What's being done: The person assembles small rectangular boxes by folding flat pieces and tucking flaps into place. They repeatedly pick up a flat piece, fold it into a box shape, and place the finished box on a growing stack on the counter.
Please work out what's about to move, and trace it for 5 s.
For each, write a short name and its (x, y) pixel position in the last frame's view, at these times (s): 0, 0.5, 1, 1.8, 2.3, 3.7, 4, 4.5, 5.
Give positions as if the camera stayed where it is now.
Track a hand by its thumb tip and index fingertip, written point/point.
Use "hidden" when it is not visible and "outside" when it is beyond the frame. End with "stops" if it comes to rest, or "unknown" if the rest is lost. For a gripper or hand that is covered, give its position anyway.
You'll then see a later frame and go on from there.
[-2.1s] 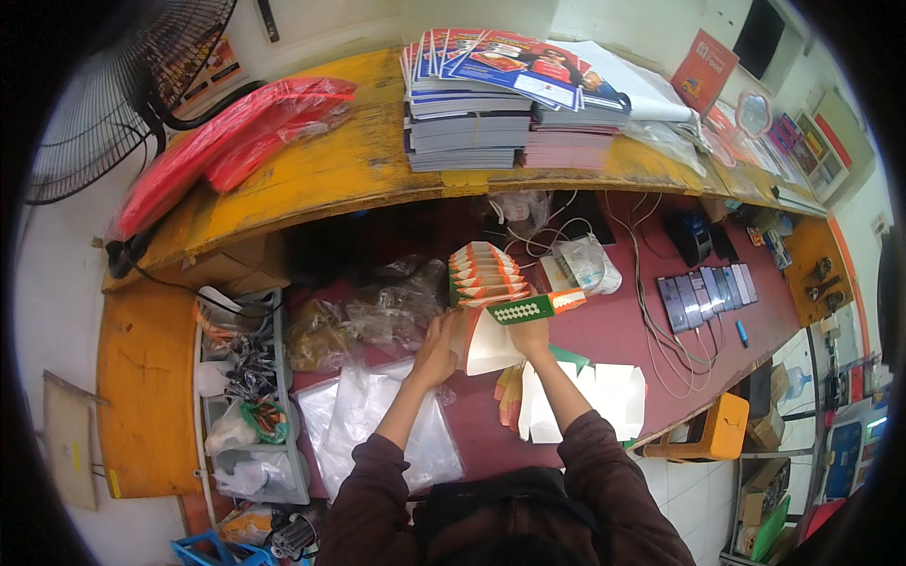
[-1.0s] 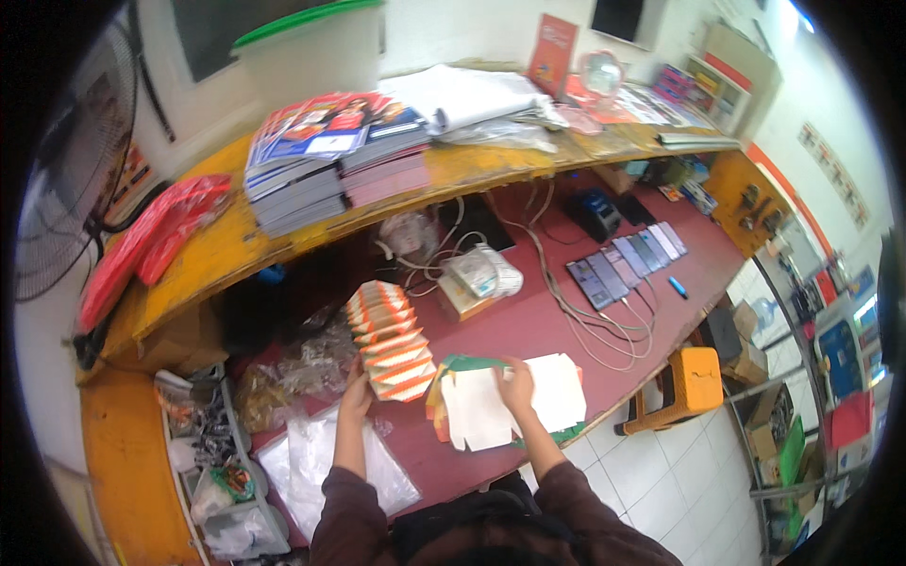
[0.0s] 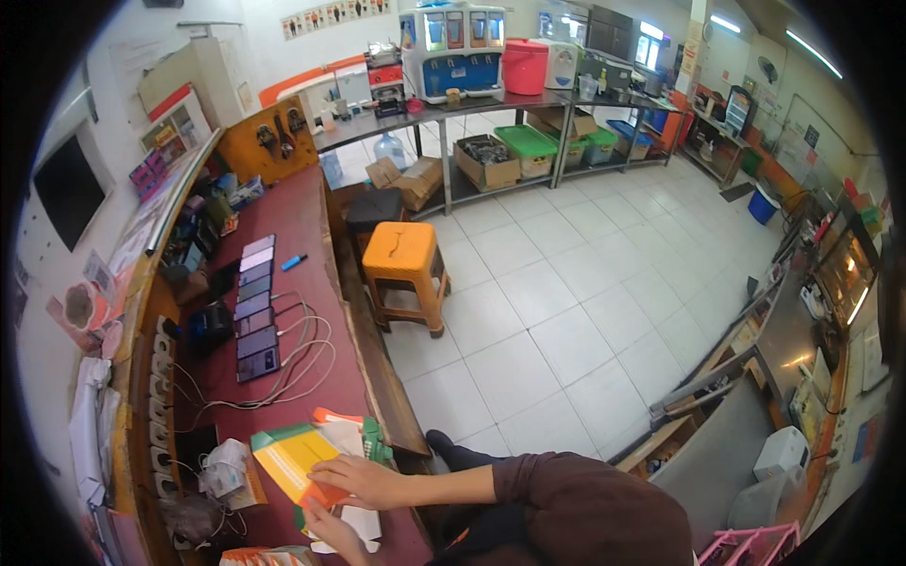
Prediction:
orange, green and yellow paper box: (309, 473) (306, 457) (325, 484) (306, 530) (328, 479) (320, 544) (318, 544) (330, 526) (313, 498)
left hand: (308, 496)/(311, 487) (317, 488)/(322, 475) (325, 492)/(331, 478) (327, 500)/(318, 488) (301, 512)/(299, 496) (338, 506)/(336, 508) (334, 504)/(332, 506) (356, 506)/(347, 504) (412, 492)/(395, 493)
right hand: (341, 501)/(315, 475) (357, 481)/(335, 469) (355, 472)/(346, 462) (361, 522)/(345, 511) (368, 501)/(335, 481) (357, 502)/(344, 496) (361, 524)/(329, 517) (363, 487)/(342, 476) (351, 454)/(349, 442)

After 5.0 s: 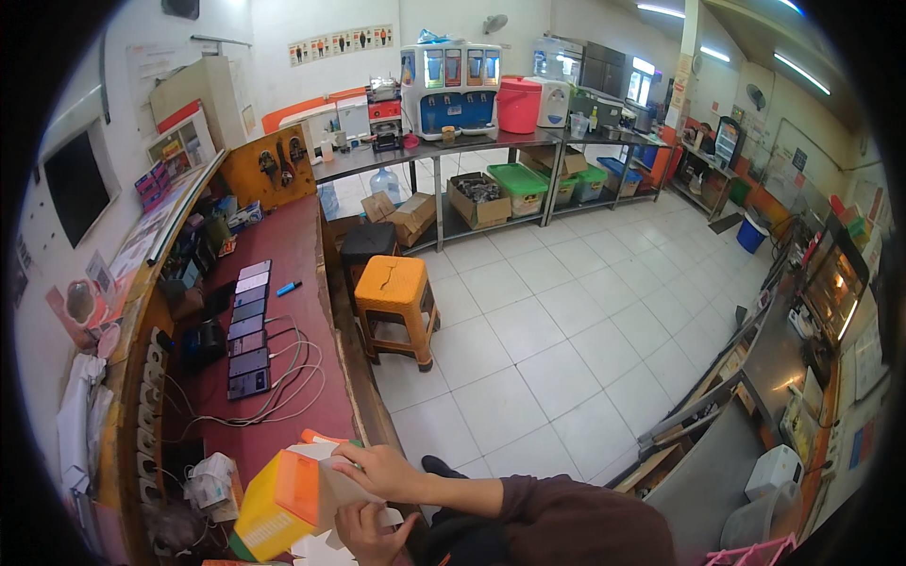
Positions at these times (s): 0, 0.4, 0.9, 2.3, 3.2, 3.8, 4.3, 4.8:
orange, green and yellow paper box: (297, 502) (323, 465) (504, 350) (497, 162) (464, 124) (430, 120) (415, 113) (422, 118)
left hand: (394, 509)/(377, 509) (368, 448)/(367, 453) (547, 345)/(546, 339) (512, 169)/(508, 166) (460, 123)/(460, 124) (438, 127)/(434, 123) (422, 114)/(418, 115) (433, 118)/(430, 115)
right hand: (336, 468)/(335, 457) (374, 440)/(369, 433) (557, 332)/(557, 327) (514, 162)/(514, 160) (483, 127)/(484, 124) (444, 109)/(445, 109) (428, 117)/(425, 109) (439, 113)/(439, 113)

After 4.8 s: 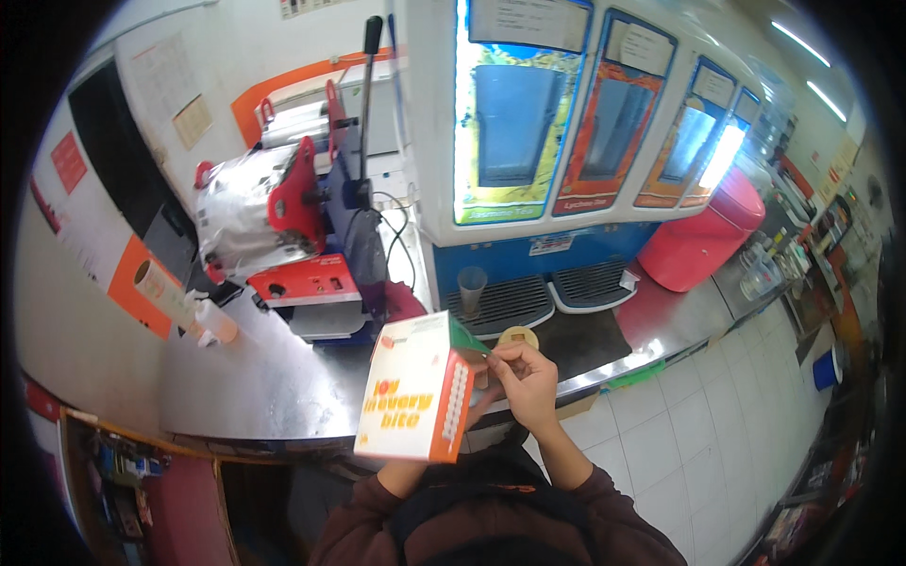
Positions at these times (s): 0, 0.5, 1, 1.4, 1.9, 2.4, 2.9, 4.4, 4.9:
orange, green and yellow paper box: (418, 388) (429, 371) (482, 348) (475, 415) (511, 445) (487, 419) (481, 434) (447, 405) (448, 403)
glass jar with yellow decoration: (515, 351) (515, 351) (515, 351) (515, 351) (515, 351) (515, 351) (515, 351) (615, 394) (710, 398)
round yellow jar lid: (518, 338) (518, 338) (518, 338) (518, 338) (518, 338) (517, 341) (528, 337) (614, 340) (614, 340)
left hand: (465, 385)/(455, 363) (497, 379)/(492, 356) (497, 418)/(500, 410) (460, 410)/(445, 376) (491, 410)/(465, 412) (462, 426)/(476, 418) (457, 417)/(471, 423) (412, 382)/(439, 380) (421, 378)/(446, 375)
right hand: (493, 359)/(493, 355) (504, 364)/(509, 367) (491, 373)/(504, 340) (477, 416)/(484, 393) (519, 398)/(528, 406) (520, 355)/(537, 337) (519, 348)/(537, 327) (591, 386)/(653, 334) (697, 416)/(758, 427)

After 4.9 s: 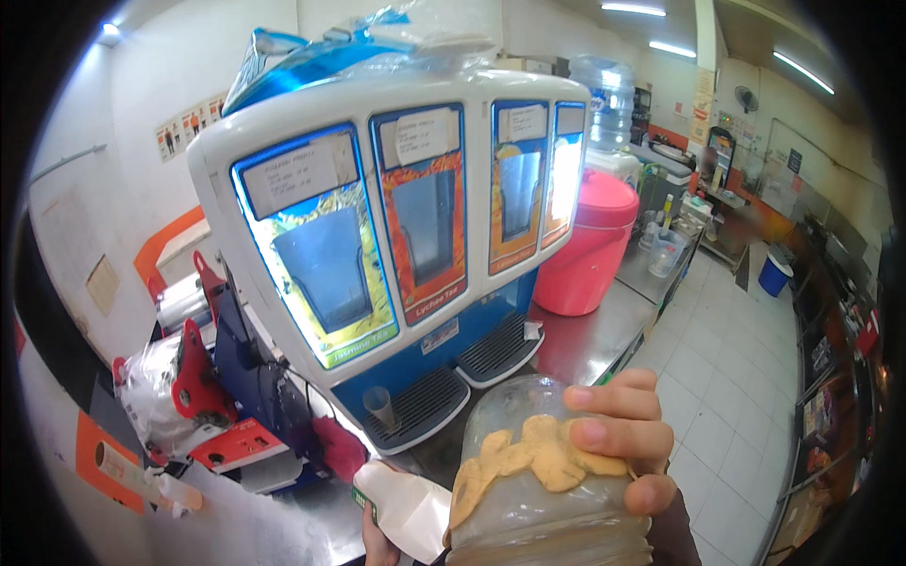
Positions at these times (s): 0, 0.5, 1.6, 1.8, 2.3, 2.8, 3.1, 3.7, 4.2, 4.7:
orange, green and yellow paper box: (406, 511) (414, 500) (386, 522) (395, 505) (610, 355) (645, 218) (634, 190) (631, 203) (633, 208) (648, 242)
glass jar with yellow decoration: (549, 481) (579, 467) (471, 443) (519, 429) (635, 356) (632, 291) (628, 261) (621, 215) (622, 221) (624, 225)
left hand: (371, 498)/(394, 487) (397, 481)/(412, 481) (360, 531)/(366, 523) (369, 508)/(368, 496) (619, 319)/(627, 316) (632, 201)/(650, 201) (619, 172)/(638, 179) (621, 180)/(629, 188) (624, 182)/(630, 189) (642, 218)/(648, 224)
right hand: (552, 493)/(606, 498) (615, 528)/(696, 511) (458, 460)/(481, 419) (502, 445)/(531, 417) (621, 362)/(646, 353) (633, 240)/(640, 237) (623, 215)/(630, 217) (614, 216)/(627, 212) (614, 221)/(626, 218) (619, 229)/(629, 223)

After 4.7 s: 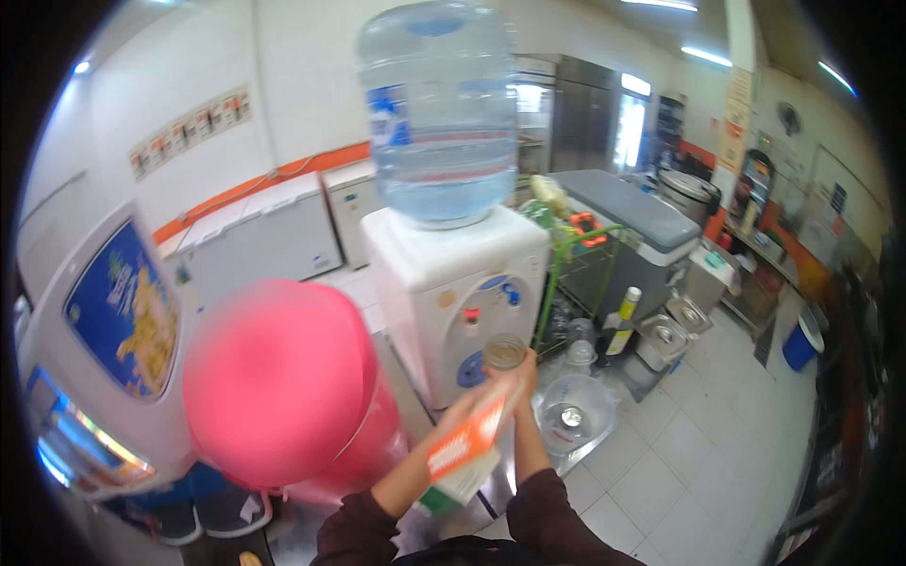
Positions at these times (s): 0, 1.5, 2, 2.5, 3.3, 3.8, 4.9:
glass jar with yellow decoration: (504, 355) (190, 554) (190, 554) hidden hidden hidden hidden
round yellow jar lid: (251, 559) (214, 554) (177, 550) hidden hidden hidden hidden
right hand: (485, 367)/(521, 349) (221, 546)/(222, 525) (187, 545)/(192, 526) unknown

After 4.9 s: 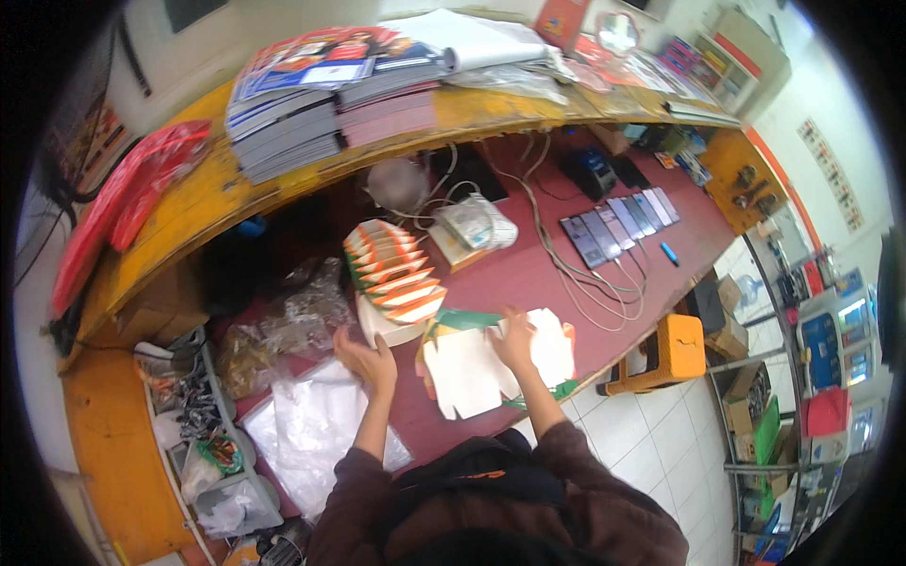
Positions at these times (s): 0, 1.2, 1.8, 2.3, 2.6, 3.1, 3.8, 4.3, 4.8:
orange, green and yellow paper box: (495, 364) (530, 414) (507, 408) (529, 358) (513, 409) (540, 358) (517, 407) (480, 363) (461, 429)
left hand: (381, 340)/(351, 330) (550, 404)/(548, 394) (535, 407)/(520, 367) (496, 380)/(501, 352) (534, 394)/(526, 352) (556, 388)/(554, 389) (549, 386)/(544, 366) (545, 401)/(542, 396) (522, 375)/(517, 362)
right hand: (488, 333)/(504, 309) (561, 400)/(563, 401) (537, 414)/(541, 397) (524, 393)/(531, 380) (555, 365)/(559, 355) (595, 354)/(592, 353) (563, 396)/(563, 376) (547, 370)/(548, 364) (541, 390)/(547, 382)

